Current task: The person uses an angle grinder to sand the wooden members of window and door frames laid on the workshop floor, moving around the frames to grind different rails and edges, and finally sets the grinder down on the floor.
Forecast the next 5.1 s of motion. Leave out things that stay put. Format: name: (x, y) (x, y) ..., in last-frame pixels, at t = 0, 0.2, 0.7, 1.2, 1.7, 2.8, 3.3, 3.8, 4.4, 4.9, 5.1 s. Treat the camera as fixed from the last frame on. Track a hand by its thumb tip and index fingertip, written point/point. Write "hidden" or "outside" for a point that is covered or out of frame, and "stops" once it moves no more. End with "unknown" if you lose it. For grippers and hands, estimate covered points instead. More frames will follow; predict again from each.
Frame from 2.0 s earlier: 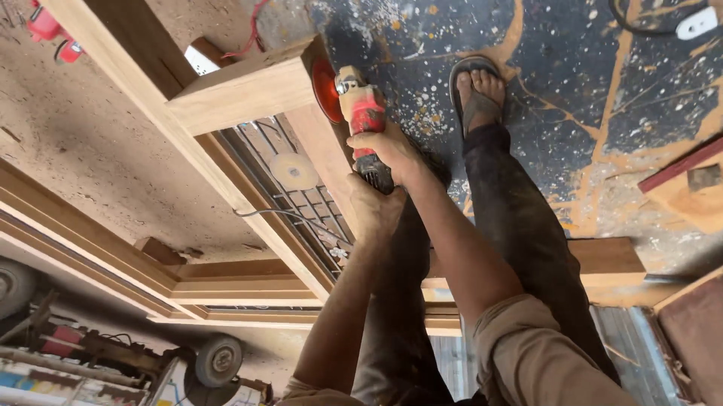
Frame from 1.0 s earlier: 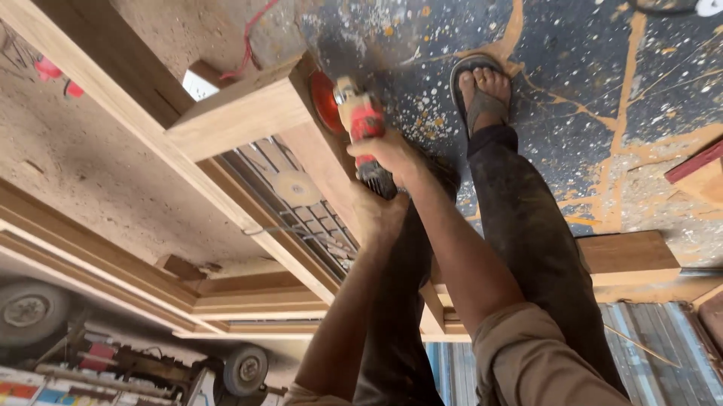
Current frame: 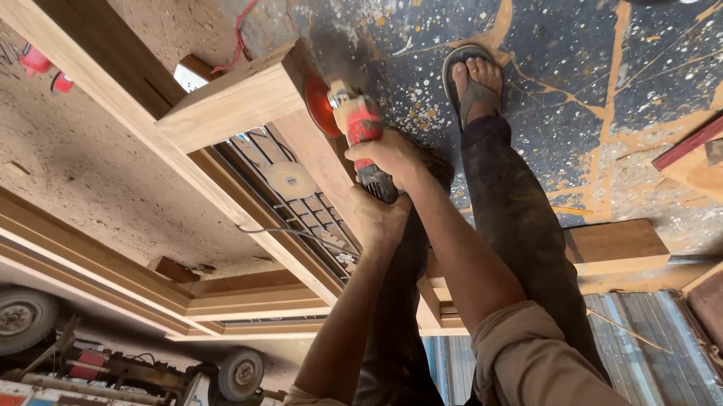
red and black angle grinder: (360, 127) (356, 114) (355, 113) (356, 119) (341, 108) (263, 6) (263, 0) outside (256, 6) (263, 7) outside
left hand: (402, 190)/(371, 187) (401, 182)/(365, 177) (397, 174)/(362, 172) (399, 186)/(365, 183) (417, 220)/(365, 207) outside/(316, 9) outside outside outside outside/(301, 6) outside
right hand: (349, 151)/(355, 148) (345, 145)/(348, 138) (343, 134)/(348, 130) (344, 147)/(346, 138) (334, 154)/(342, 150) (280, 40)/(292, 30) (283, 30)/(296, 20) (291, 31)/(311, 22) (279, 33)/(296, 28) (284, 32)/(299, 26) (295, 24)/(310, 17)

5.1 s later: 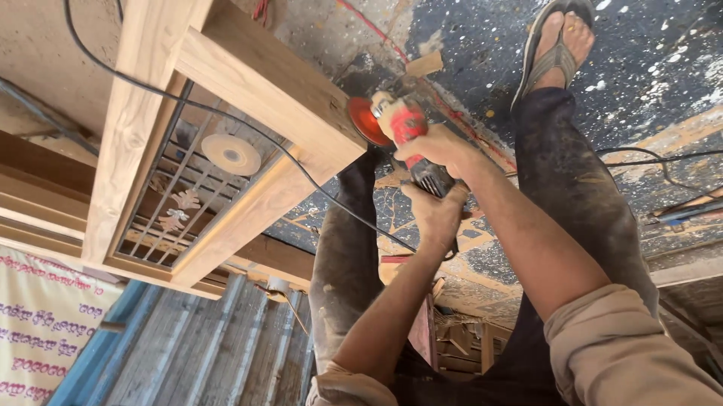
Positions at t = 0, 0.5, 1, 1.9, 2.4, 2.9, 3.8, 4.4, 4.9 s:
red and black angle grinder: (408, 129) (396, 131) (407, 143) (378, 108) (391, 125) (542, 139) hidden hidden hidden
left hand: (463, 181)/(428, 177) (456, 186)/(420, 180) (470, 200)/(432, 198) (436, 167)/(402, 166) (449, 184)/(415, 182) (538, 267)/(488, 231) unknown
right hand: (400, 155)/(403, 150) (391, 159)/(392, 151) (399, 173)/(401, 165) (371, 139)/(376, 132) (386, 152)/(390, 147) (498, 169)/(489, 160) unknown

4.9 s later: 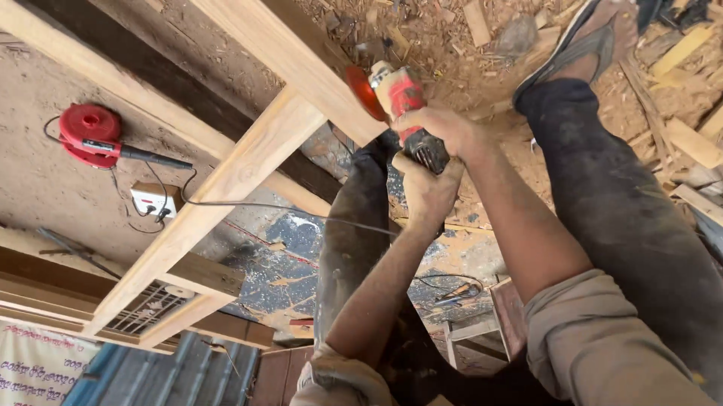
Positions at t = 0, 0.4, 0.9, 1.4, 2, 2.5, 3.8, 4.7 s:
red and black angle grinder: (403, 99) (406, 75) (407, 84) (395, 77) (393, 83) (407, 98) (326, 139) hidden
left hand: (459, 164)/(420, 160) (462, 129)/(415, 125) (466, 135)/(420, 133) (448, 123)/(409, 124) (448, 128)/(413, 133) (459, 154)/(420, 148) (389, 284)/(324, 233) outside
right hand: (397, 129)/(398, 129) (398, 110)/(400, 103) (401, 114)/(403, 107) (389, 103)/(391, 98) (387, 111)/(389, 107) (403, 129)/(406, 126) (326, 169)/(327, 167) unknown

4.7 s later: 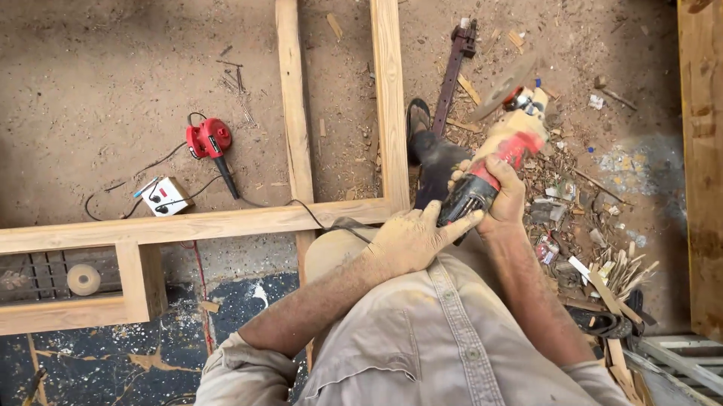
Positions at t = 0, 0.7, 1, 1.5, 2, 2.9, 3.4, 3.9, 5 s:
red and black angle grinder: (505, 155) outside outside outside outside outside outside outside outside
left hand: (444, 242)/(480, 218) (487, 35)/(448, 36) outside outside outside outside outside outside outside
right hand: (495, 162)/(477, 160) outside/(472, 3) outside outside outside outside outside outside outside

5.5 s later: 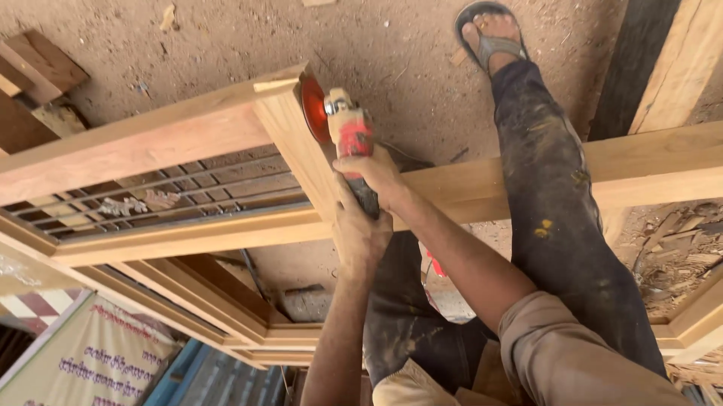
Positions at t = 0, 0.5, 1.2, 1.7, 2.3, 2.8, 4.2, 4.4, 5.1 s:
red and black angle grinder: (352, 138) (358, 150) (356, 167) (357, 145) (360, 170) (132, 199) (239, 15) (263, 36) (266, 25)
left hand: (384, 211)/(332, 173) (384, 220)/(334, 184) (388, 237)/(331, 202) (383, 216)/(331, 179) (392, 243)/(336, 203) outside outside/(264, 65) outside/(298, 79) outside/(308, 66)
right hand: (341, 167)/(343, 157) (345, 171)/(349, 166) (342, 188)/(346, 182) (342, 161)/(346, 161) (348, 192)/(352, 188) (197, 233)/(212, 262) (276, 29)/(291, 29) (289, 50)/(295, 47) (282, 53)/(287, 46)

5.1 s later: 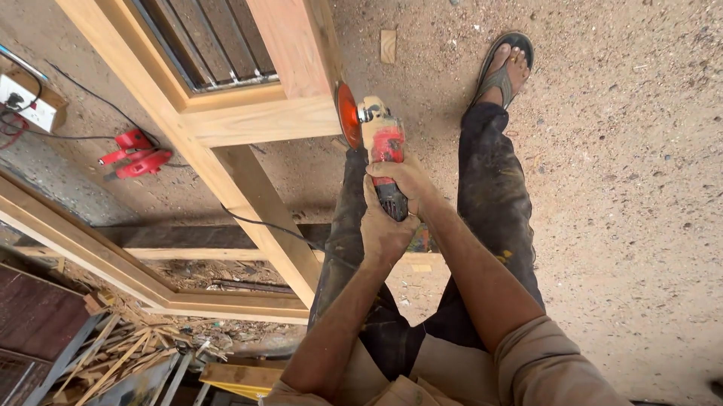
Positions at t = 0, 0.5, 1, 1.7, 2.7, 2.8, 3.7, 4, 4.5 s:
red and black angle grinder: (386, 147) (389, 149) (387, 158) (382, 156) (382, 164) (382, 153) (382, 155) (383, 144) (378, 125)
left hand: (414, 214)/(362, 175) (417, 214)/(367, 175) (417, 223)/(366, 183) (417, 222)/(358, 185) (410, 229)/(359, 191) (410, 221)/(359, 180) (411, 218)/(361, 180) (407, 210)/(359, 171) (407, 192)/(357, 155)
right hand: (372, 169)/(374, 163) (375, 170)/(379, 160) (372, 183)/(374, 175) (367, 175)/(369, 170) (369, 181)/(370, 176) (369, 174)/(369, 172) (369, 174)/(370, 165) (369, 168)/(370, 161) (366, 146)/(366, 144)

